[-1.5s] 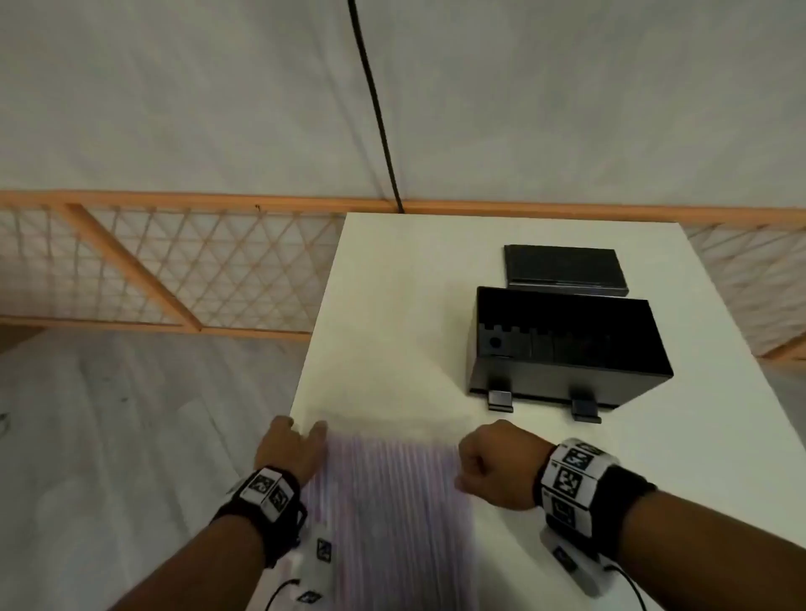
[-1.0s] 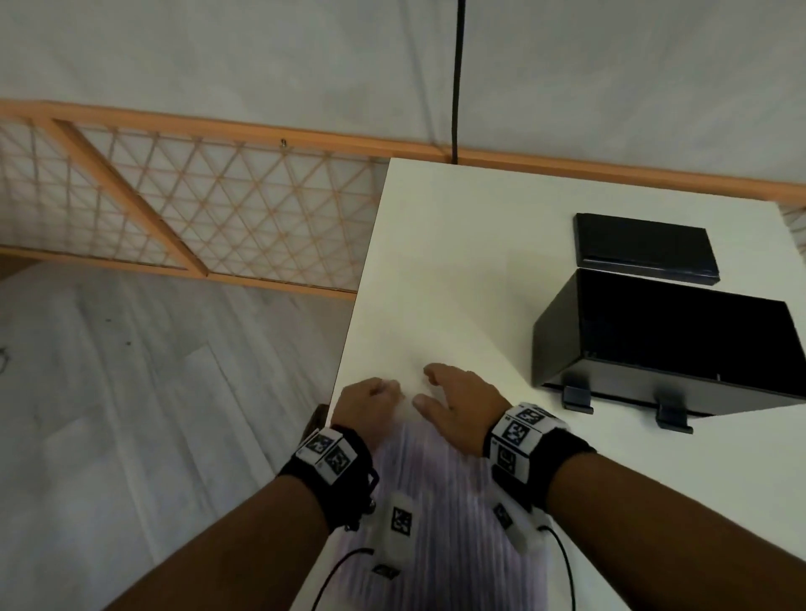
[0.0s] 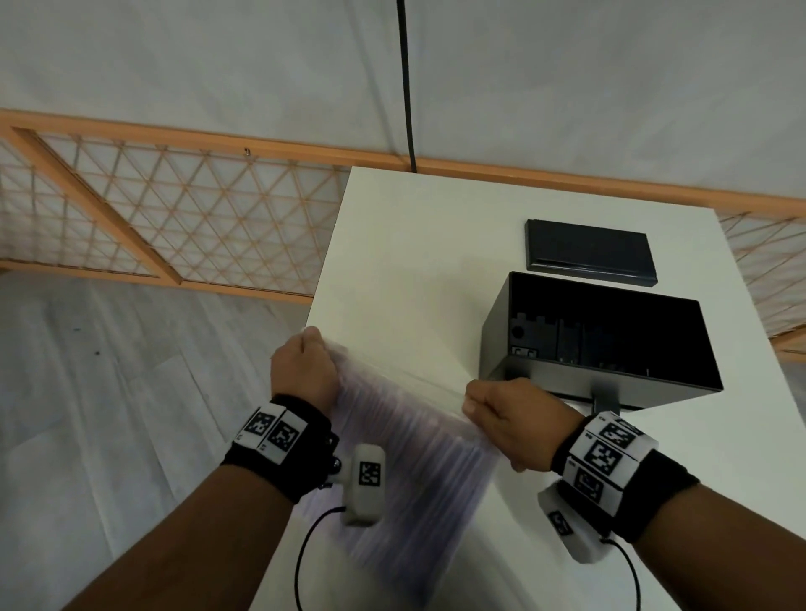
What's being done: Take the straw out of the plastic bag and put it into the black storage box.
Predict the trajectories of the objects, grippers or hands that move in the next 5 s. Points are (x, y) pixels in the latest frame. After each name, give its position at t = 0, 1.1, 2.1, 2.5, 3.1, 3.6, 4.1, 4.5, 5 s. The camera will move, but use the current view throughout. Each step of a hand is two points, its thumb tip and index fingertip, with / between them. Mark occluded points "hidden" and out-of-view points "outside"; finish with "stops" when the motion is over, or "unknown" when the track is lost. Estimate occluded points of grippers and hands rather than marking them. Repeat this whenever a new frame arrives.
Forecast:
clear plastic bag: (405, 460) (398, 336) (581, 212) (568, 244) (586, 253) (582, 265) (592, 239) (601, 244) (600, 246)
bunch of striped straws: (409, 476) (394, 348) (600, 220) (584, 247) (605, 261) (586, 282) (597, 260) (604, 281) (618, 296)
left hand: (303, 324)/(324, 350) (350, 323)/(400, 316) (606, 336)/(576, 266) (595, 346)/(559, 281) (597, 334)/(544, 262) (584, 355)/(563, 288) (615, 306)/(582, 255) (578, 212)/(547, 219) (582, 199)/(536, 202)
right hand: (467, 398)/(492, 421) (441, 279)/(421, 311) (591, 314)/(613, 208) (581, 346)/(594, 239) (593, 341)/(625, 244) (569, 351)/(604, 258) (563, 341)/(575, 263) (584, 308)/(609, 227) (672, 193)/(656, 207)

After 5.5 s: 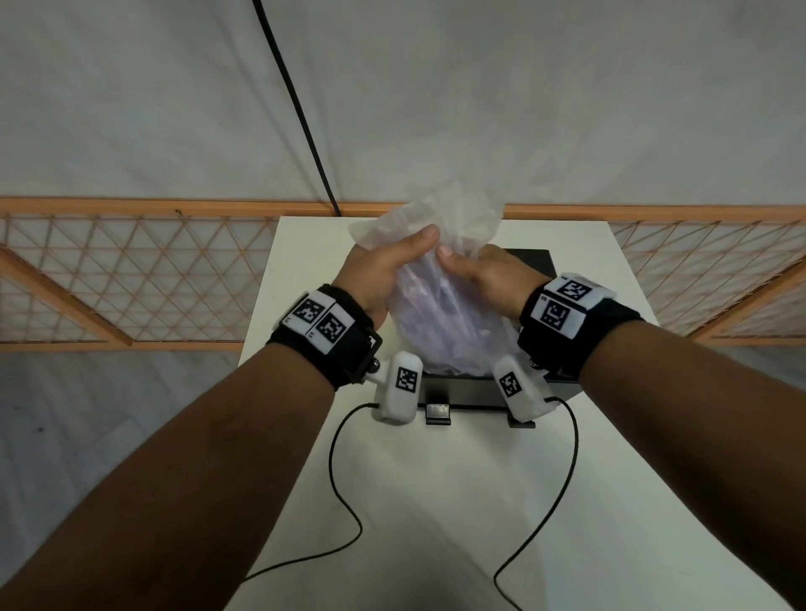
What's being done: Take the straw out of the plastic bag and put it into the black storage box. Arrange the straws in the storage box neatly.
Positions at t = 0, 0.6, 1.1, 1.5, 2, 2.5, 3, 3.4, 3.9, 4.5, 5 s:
clear plastic bag: (441, 277) (435, 257) (440, 272) (436, 248) (441, 259) (433, 227) (420, 145) (378, 263) (344, 360) (320, 387) (320, 387)
bunch of striped straws: (443, 321) (439, 321) (442, 333) (449, 336) (449, 336) (449, 336) (449, 336) (449, 336) (449, 336) (449, 336) (452, 345)
black storage box: (481, 382) (481, 382) (481, 382) (481, 382) (481, 382) (481, 382) (481, 382) (481, 382) (502, 366) (506, 387) (512, 385)
left hand: (438, 231)/(439, 227) (411, 218)/(413, 216) (419, 239)/(416, 232) (396, 226)/(413, 234) (404, 225)/(415, 225) (381, 222)/(387, 218) (418, 229)/(333, 161) (338, 262)/(366, 253) (345, 396)/(339, 380) (427, 395)/(393, 402) (430, 356)/(436, 393)
right hand: (431, 247)/(418, 260) (459, 201)/(461, 237) (455, 232)/(459, 260) (461, 203)/(448, 229) (448, 298)/(469, 252) (442, 214)/(452, 199) (468, 96)/(472, 130) (438, 240)/(469, 260) (503, 400)/(503, 386) (479, 421)/(491, 415) (470, 407)/(478, 407)

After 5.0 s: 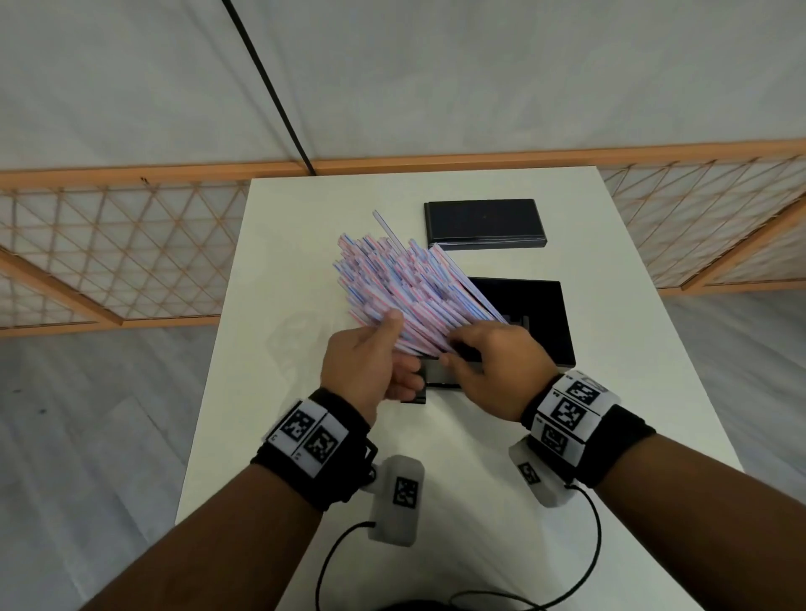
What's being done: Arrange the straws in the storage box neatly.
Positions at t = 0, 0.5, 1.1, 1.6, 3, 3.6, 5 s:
left hand: (399, 309)/(409, 347) (402, 312)/(412, 349) (393, 299)/(375, 339) (392, 298)/(395, 338) (389, 297)/(402, 341) (366, 284)/(352, 325) (369, 279)/(381, 280)
right hand: (443, 358)/(454, 359) (417, 354)/(431, 357) (487, 338)/(516, 324) (459, 321)/(460, 288) (413, 362)/(439, 362) (435, 357)/(459, 337) (449, 366)/(465, 356)

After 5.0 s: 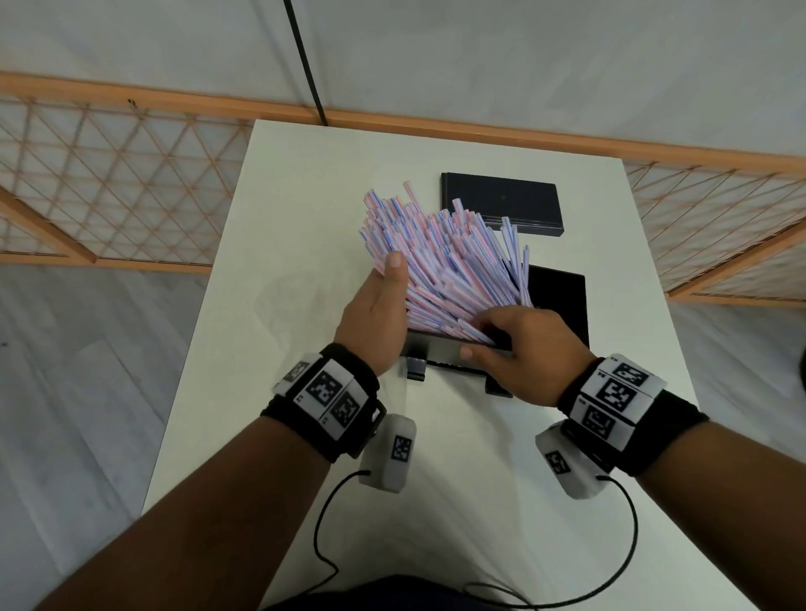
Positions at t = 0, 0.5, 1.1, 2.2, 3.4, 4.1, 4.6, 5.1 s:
left hand: (393, 248)/(400, 250) (404, 247)/(396, 256) (380, 249)/(379, 291) (393, 251)/(375, 282) (399, 249)/(383, 251) (396, 242)/(389, 260) (354, 225)/(356, 229) (375, 243)/(343, 244)
right hand: (463, 350)/(479, 341) (427, 331)/(453, 335) (424, 329)/(458, 318) (414, 342)/(433, 339) (456, 354)/(471, 341) (420, 346)/(440, 323) (408, 338)/(415, 320) (414, 346)/(440, 312)

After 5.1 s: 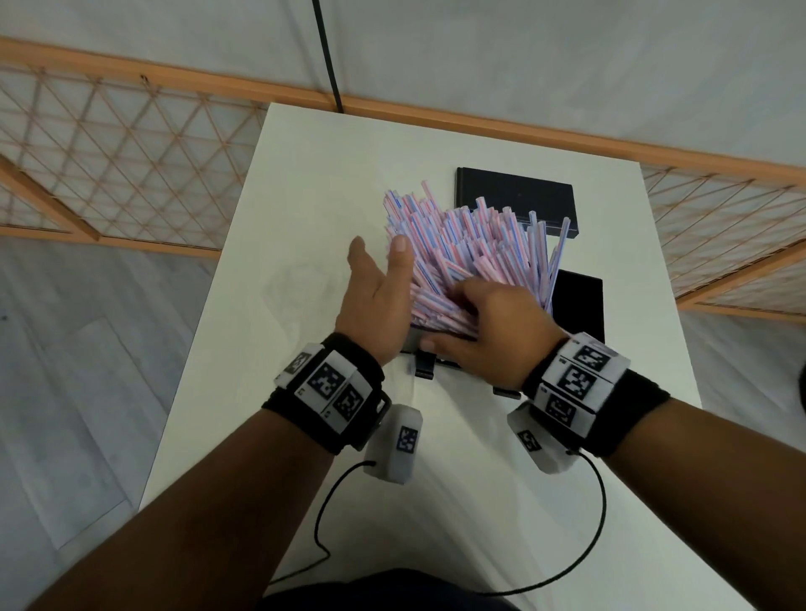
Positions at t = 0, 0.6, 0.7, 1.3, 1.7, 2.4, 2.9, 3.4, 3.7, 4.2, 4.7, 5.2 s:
bunch of striped straws: (469, 258) (470, 265) (470, 266) (471, 260) (472, 260) (471, 269) (452, 271) (454, 275) (458, 279) (458, 276) (456, 275) (451, 272)
left hand: (396, 236)/(359, 235) (427, 242)/(395, 254) (431, 242)/(401, 257) (439, 246)/(423, 267) (420, 258)/(414, 279) (432, 248)/(399, 255) (420, 257)/(399, 274) (408, 249)/(384, 275) (414, 256)/(392, 277) (412, 255)/(401, 279) (408, 253)/(398, 285) (410, 257)/(398, 294)
right hand: (429, 343)/(456, 310) (461, 355)/(493, 352) (456, 354)/(488, 351) (432, 345)/(457, 340) (424, 341)/(443, 339) (505, 348)/(532, 341) (482, 316)/(512, 288) (524, 317)/(547, 289) (611, 281)/(656, 266) (581, 232)/(577, 233) (533, 323)/(540, 301) (502, 293)/(508, 269)

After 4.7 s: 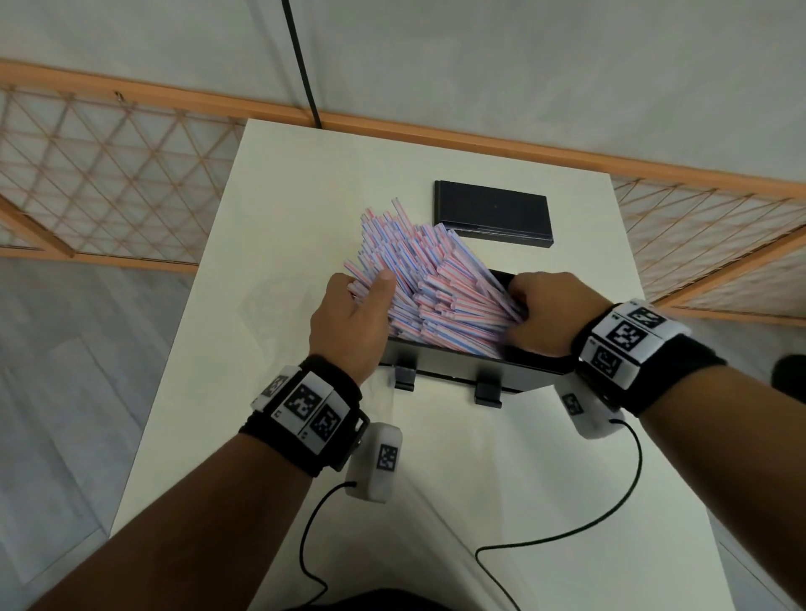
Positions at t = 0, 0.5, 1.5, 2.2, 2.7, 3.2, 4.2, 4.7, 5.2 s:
bunch of striped straws: (431, 287) (425, 284) (429, 282) (440, 276) (438, 274) (440, 280) (444, 275) (445, 276) (454, 275)
left hand: (382, 267)/(373, 298) (383, 271)/(372, 308) (371, 268)/(361, 323) (384, 245)/(361, 262) (389, 238)/(386, 256) (376, 245)/(379, 275) (384, 248)/(396, 267) (389, 253)/(383, 280) (372, 256)/(387, 272)
right hand: (508, 332)/(514, 310) (477, 304)/(482, 280) (425, 352)/(452, 353) (409, 364)/(417, 338) (400, 353)/(423, 339) (444, 377)/(464, 355) (414, 358)/(451, 344) (406, 358)/(429, 349) (400, 356)/(426, 329)

